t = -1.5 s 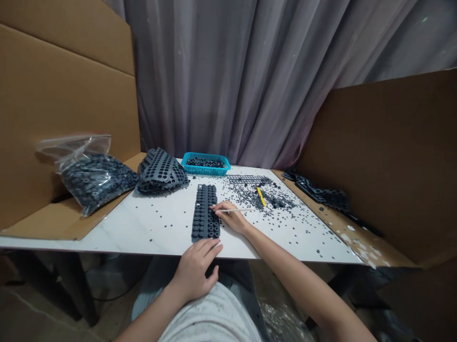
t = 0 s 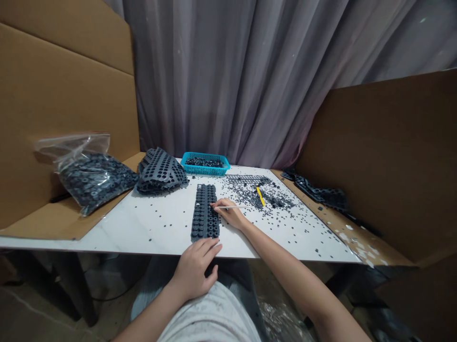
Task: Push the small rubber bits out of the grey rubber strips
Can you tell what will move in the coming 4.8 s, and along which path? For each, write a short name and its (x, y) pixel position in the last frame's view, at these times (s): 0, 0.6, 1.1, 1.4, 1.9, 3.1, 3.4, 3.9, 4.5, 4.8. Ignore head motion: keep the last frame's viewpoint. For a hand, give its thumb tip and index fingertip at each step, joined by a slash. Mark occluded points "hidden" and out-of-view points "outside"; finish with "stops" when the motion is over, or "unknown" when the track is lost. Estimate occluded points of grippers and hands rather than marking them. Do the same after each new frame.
thin white stick: (231, 207) (225, 199) (227, 202) (226, 204) (227, 199) (231, 202) (234, 198) (231, 200) (229, 197) (226, 197)
right hand: (214, 208)/(214, 209) (219, 199)/(217, 199) (216, 202)/(215, 203) (214, 205)/(213, 205) (218, 196)/(216, 197) stops

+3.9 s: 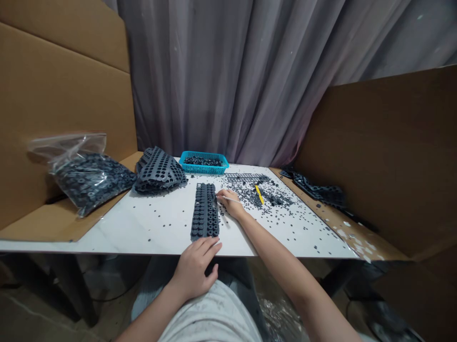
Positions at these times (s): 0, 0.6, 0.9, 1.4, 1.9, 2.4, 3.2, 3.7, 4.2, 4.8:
thin white stick: (230, 199) (228, 195) (225, 196) (227, 192) (224, 192) (225, 192) (223, 193) (229, 189) (225, 191) (236, 186)
right hand: (219, 196)/(217, 197) (217, 195)/(217, 197) (217, 196)/(216, 197) (218, 192)/(217, 193) (218, 192)/(218, 192) (214, 191)/(214, 193) (214, 193)/(212, 194) (222, 186)/(221, 187) (217, 190)/(218, 192) (227, 184)/(226, 186)

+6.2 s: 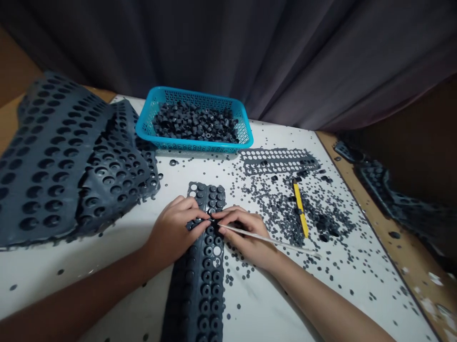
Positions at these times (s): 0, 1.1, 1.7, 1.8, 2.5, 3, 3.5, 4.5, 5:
thin white stick: (266, 239) (266, 261) (273, 240) (273, 241) (259, 261) (275, 231) (267, 246) (258, 246) (272, 220)
left hand: (207, 217)/(208, 219) (206, 217)/(208, 222) (206, 220)/(208, 218) (206, 221)/(207, 218) (204, 221)/(204, 216) (203, 221)/(205, 214) (204, 221)/(220, 212) stops
right hand: (220, 228)/(219, 228) (220, 230)/(218, 233) (231, 217)/(229, 216) (226, 221)/(224, 221) (222, 218)/(216, 217) (229, 215)/(227, 215) (230, 213)/(223, 215) (222, 211)/(216, 211) (230, 204)/(228, 204)

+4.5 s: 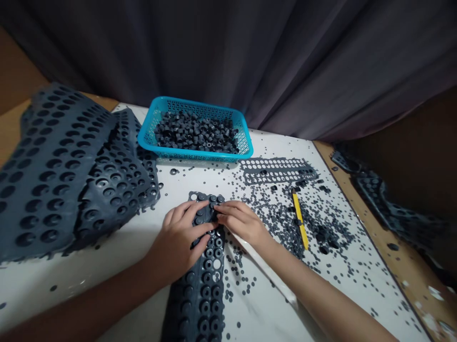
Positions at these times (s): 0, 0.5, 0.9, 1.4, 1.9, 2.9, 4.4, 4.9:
thin white stick: (258, 260) (273, 233) (264, 247) (262, 234) (258, 243) (257, 214) (245, 214) (250, 210)
right hand: (222, 223)/(215, 222) (230, 216)/(228, 216) (229, 213)/(224, 214) (221, 215)/(218, 215) (224, 209)/(218, 210) (228, 193)/(224, 195) (206, 204)/(205, 205) (212, 196)/(211, 198)

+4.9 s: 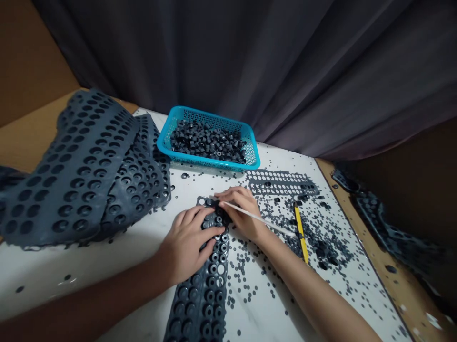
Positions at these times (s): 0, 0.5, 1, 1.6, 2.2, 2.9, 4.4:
thin white stick: (257, 219) (246, 230) (263, 217) (249, 258) (249, 262) (252, 234) (244, 248)
left hand: (211, 235)/(225, 230) (212, 237)/(224, 231) (209, 232)/(222, 223) (198, 223)/(204, 213) (199, 223)/(204, 216) stops
right hand: (222, 202)/(219, 203) (215, 208)/(212, 209) (232, 201)/(229, 201) (213, 230)/(210, 230) (212, 226)/(210, 228) (213, 219)/(212, 217) (215, 214)/(212, 215)

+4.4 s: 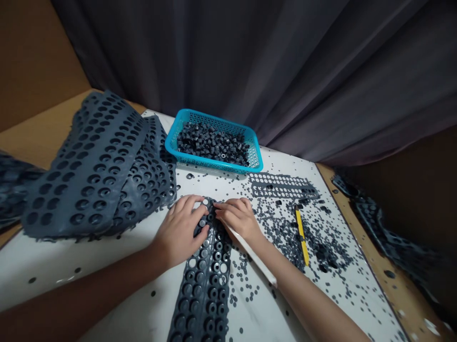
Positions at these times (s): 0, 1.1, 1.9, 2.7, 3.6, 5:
thin white stick: (247, 248) (248, 247) (315, 245) (316, 244) (245, 252) (244, 259)
left hand: (203, 223)/(207, 217) (203, 222)/(207, 216) (201, 224)/(207, 217) (191, 245)/(195, 244) (193, 254)/(206, 245) (193, 254)/(205, 247)
right hand: (219, 214)/(215, 215) (217, 218)/(215, 220) (269, 221)/(267, 224) (272, 225)/(268, 229) (208, 229)/(206, 227) (210, 223)/(205, 223)

